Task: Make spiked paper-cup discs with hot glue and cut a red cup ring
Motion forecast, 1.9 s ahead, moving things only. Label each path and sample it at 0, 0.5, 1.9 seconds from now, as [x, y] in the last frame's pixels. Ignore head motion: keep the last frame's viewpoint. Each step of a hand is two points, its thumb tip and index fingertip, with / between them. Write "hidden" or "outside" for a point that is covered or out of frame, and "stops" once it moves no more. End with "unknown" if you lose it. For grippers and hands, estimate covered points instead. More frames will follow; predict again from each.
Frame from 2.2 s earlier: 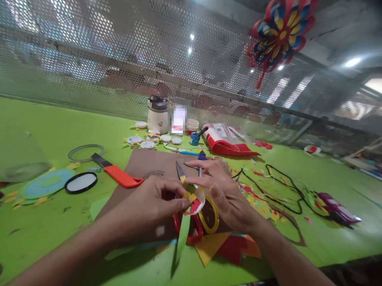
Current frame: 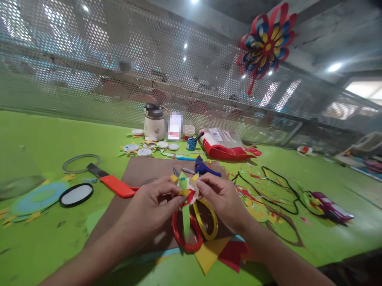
white paper-cup disc with green and yellow spikes: [188, 191] [189, 193] [195, 204]
left hand: [186, 197]/[188, 206] [183, 198]/[186, 209] [192, 210]/[194, 222]

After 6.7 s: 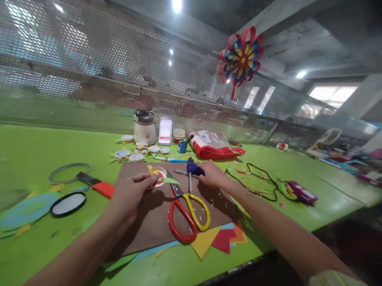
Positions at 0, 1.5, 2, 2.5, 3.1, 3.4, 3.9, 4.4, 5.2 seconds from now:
white paper-cup disc with green and yellow spikes: [158, 177] [164, 191] [166, 193] [166, 194] [166, 195] [167, 197] [168, 198] stops
blue hot glue gun: [193, 168] [194, 188] [195, 189] [198, 202] [203, 211] [203, 218] [204, 217] [204, 208] [207, 209]
left hand: [165, 175]/[161, 178] [166, 189]/[167, 197] [168, 189]/[169, 199] unknown
right hand: [196, 175]/[196, 169] [196, 196]/[197, 201] [197, 198]/[198, 202] [203, 210]/[196, 207] [211, 216]/[198, 207] [211, 227]/[193, 211] [208, 224]/[199, 218] [210, 214]/[199, 212] [214, 215]/[201, 209]

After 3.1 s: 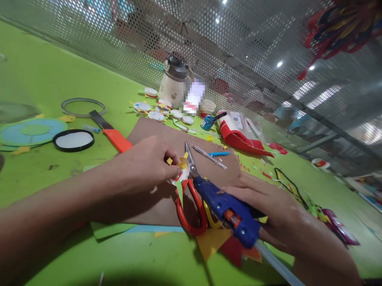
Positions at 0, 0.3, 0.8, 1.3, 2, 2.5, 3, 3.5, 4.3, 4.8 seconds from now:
white paper-cup disc with green and yellow spikes: [181, 170] [182, 172] [183, 175] [186, 175] [185, 175] [185, 172] [187, 168] [193, 170] [196, 177] [193, 166]
blue hot glue gun: [227, 211] [227, 222] [227, 220] [230, 208] [237, 214] [243, 211] [231, 156] [225, 158] [236, 155] [236, 155]
left hand: [180, 173]/[177, 183] [180, 177]/[177, 185] [182, 177]/[179, 186] [185, 177]/[182, 185] [183, 179]/[176, 186] [181, 177]/[177, 183] [194, 169]/[186, 171] [199, 171]/[190, 171] [212, 182]/[210, 183] [205, 161]/[199, 163]
right hand: [233, 219]/[220, 203] [232, 236]/[214, 206] [231, 230]/[217, 215] [236, 220]/[220, 208] [246, 226]/[226, 208] [251, 217]/[233, 207] [235, 166]/[229, 156] [231, 167]/[224, 157] [200, 173]/[204, 176] [215, 162]/[215, 167]

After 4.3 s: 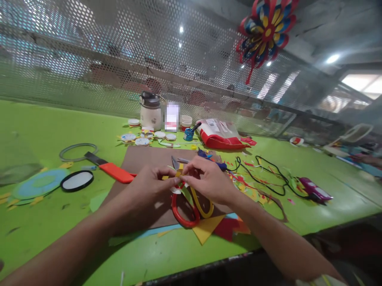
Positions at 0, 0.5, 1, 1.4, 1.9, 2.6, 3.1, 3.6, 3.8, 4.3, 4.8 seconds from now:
white paper-cup disc with green and yellow spikes: [178, 181] [175, 174] [177, 176] [178, 176] [178, 177] [180, 178] [180, 178] [177, 176] [177, 176] [169, 172] [176, 176]
left hand: [189, 181]/[188, 182] [182, 168]/[181, 170] [178, 171]/[181, 176] [177, 171]/[180, 176] [176, 171]/[180, 180] [176, 173]/[181, 180] [176, 173]/[182, 179] [176, 169]/[179, 177] [176, 168]/[180, 175] [174, 164]/[175, 170] [181, 168]/[186, 175]
right hand: [183, 177]/[185, 179] [191, 167]/[192, 170] [186, 170]/[189, 175] [188, 171]/[190, 177] [188, 173]/[190, 181] [185, 174]/[190, 179] [186, 174]/[186, 179] [185, 172]/[186, 176] [189, 169]/[188, 171] [199, 162]/[199, 162] [196, 165]/[193, 165]

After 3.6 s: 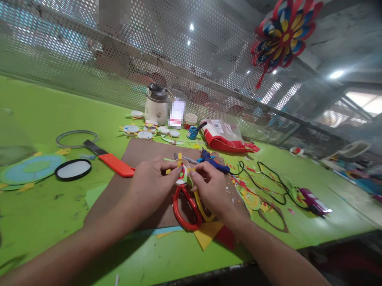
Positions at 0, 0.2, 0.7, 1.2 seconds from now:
white paper-cup disc with green and yellow spikes: [183, 175] [182, 175] [175, 169] [183, 174]
left hand: [183, 167]/[184, 176] [183, 166]/[185, 174] [181, 161]/[181, 168] [189, 167]/[193, 175]
right hand: [191, 171]/[191, 176] [195, 168]/[194, 171] [207, 162]/[206, 162] [203, 165]/[200, 164]

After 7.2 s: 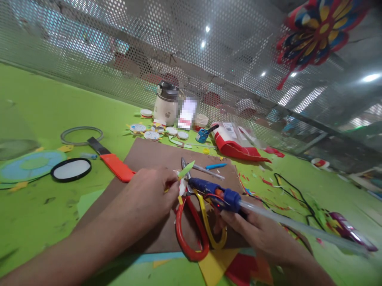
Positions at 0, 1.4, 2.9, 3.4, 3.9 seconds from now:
white paper-cup disc with green and yellow spikes: [181, 185] [183, 187] hidden [193, 199] [194, 201]
blue hot glue gun: [216, 194] [213, 202] [220, 172] [235, 167] [235, 167]
right hand: [219, 211]/[219, 228] [217, 225]/[210, 219] [226, 183]/[221, 171] [201, 189]/[196, 185] [193, 189]/[196, 194]

